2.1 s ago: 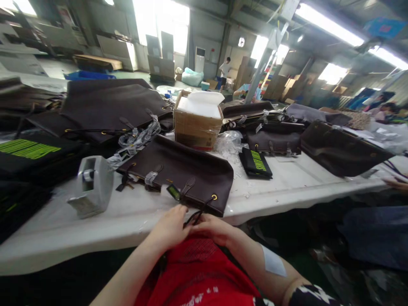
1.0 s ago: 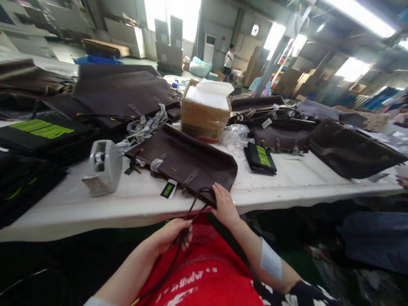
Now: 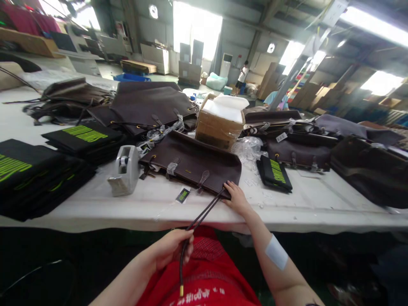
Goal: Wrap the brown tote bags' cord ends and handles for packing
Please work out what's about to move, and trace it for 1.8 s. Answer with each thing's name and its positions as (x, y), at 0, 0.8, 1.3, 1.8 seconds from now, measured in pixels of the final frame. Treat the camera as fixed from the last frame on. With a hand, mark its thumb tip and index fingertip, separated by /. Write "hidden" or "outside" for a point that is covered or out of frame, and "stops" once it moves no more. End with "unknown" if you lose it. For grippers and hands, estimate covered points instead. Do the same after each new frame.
brown cord with gold tips: (190, 229) (198, 220) (199, 216) (199, 221)
right hand: (224, 199)/(224, 184) (223, 197)/(220, 198) (223, 200)/(223, 194) (220, 196)/(219, 186)

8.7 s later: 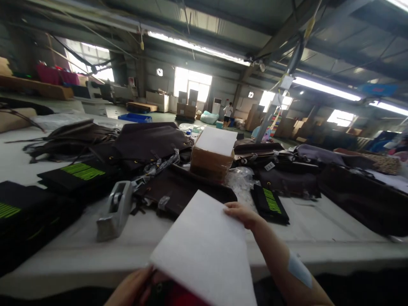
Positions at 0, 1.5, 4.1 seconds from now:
brown cord with gold tips: hidden (191, 275) (222, 263)
white foam wrapping sheet: (207, 251) (185, 295) (211, 263)
left hand: (160, 260)/(158, 282) outside unknown
right hand: (226, 211)/(222, 213) (211, 263)/(206, 269) (225, 281)/(214, 262)

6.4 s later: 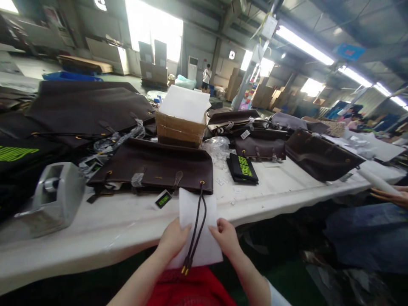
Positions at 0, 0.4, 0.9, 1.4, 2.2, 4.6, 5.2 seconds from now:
brown cord with gold tips: (196, 229) (193, 225) (189, 213) (172, 242) hidden (190, 253) (190, 260)
white foam wrapping sheet: (196, 228) (193, 225) (189, 218) (188, 218) (185, 219) (197, 227) (199, 225)
left hand: (191, 224)/(189, 219) (191, 225)/(189, 217) (187, 218)/(191, 208) (184, 216)/(190, 206) (181, 220)/(184, 208) (197, 198)/(194, 202) (203, 196)/(205, 198)
right hand: (209, 226)/(214, 231) (200, 216)/(203, 220) (191, 212)/(201, 201) (187, 215)/(195, 196) (193, 208)/(194, 183) (200, 197)/(200, 201) (203, 192)/(200, 193)

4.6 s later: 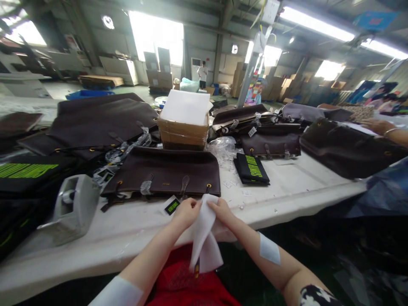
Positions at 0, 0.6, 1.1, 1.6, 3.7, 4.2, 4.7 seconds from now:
brown cord with gold tips: (198, 264) (197, 273) (197, 276) hidden hidden hidden hidden
strip of clear tape: hidden hidden hidden hidden (23, 225) (57, 239) (147, 208)
left hand: (203, 205)/(200, 209) (208, 203)/(211, 204) (211, 209)/(214, 210) (212, 208)/(216, 208) (10, 186)/(6, 188) (89, 154)/(96, 153) unknown
right hand: (207, 204)/(207, 207) (208, 198)/(206, 199) (211, 202)/(210, 202) (212, 201)/(213, 206) (15, 234)/(16, 242) (63, 247)/(61, 250) (144, 208)/(146, 211)

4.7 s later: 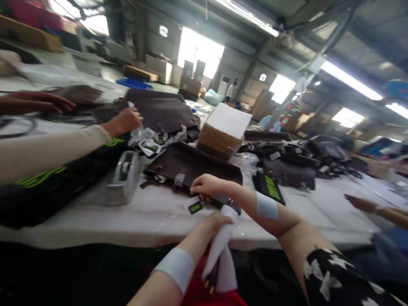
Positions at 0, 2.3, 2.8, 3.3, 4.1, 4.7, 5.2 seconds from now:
white foam wrapping sheet: hidden hidden hidden (213, 261) (206, 249) (185, 252) (182, 236)
strip of clear tape: (194, 195) hidden hidden (222, 222) hidden hidden hidden

